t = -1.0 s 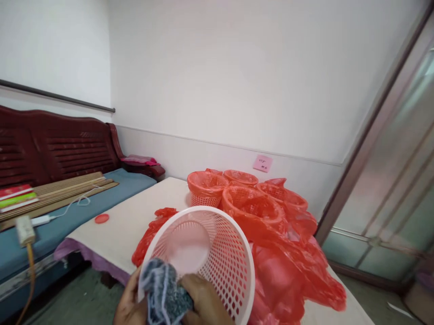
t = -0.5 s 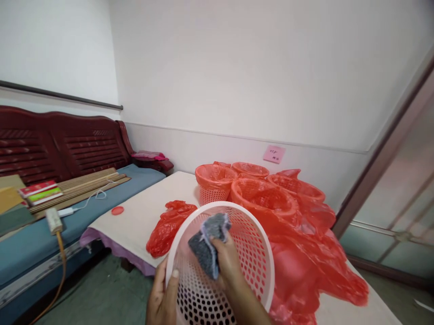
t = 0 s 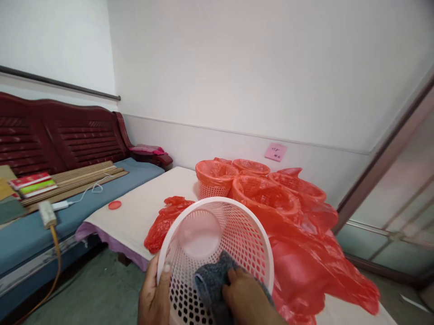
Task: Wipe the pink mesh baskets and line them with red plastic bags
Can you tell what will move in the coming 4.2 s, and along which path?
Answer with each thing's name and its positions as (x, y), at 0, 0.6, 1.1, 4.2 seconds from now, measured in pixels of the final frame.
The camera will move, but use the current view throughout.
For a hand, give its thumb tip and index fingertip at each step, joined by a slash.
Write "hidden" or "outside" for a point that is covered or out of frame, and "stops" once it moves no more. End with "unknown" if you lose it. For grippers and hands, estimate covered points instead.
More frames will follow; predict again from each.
blue-gray cleaning cloth: (218, 283) (185, 267) (220, 222) (209, 238)
right hand: (231, 294)/(228, 298) (187, 255)/(183, 247) (220, 215)/(223, 212) (204, 225)/(209, 219)

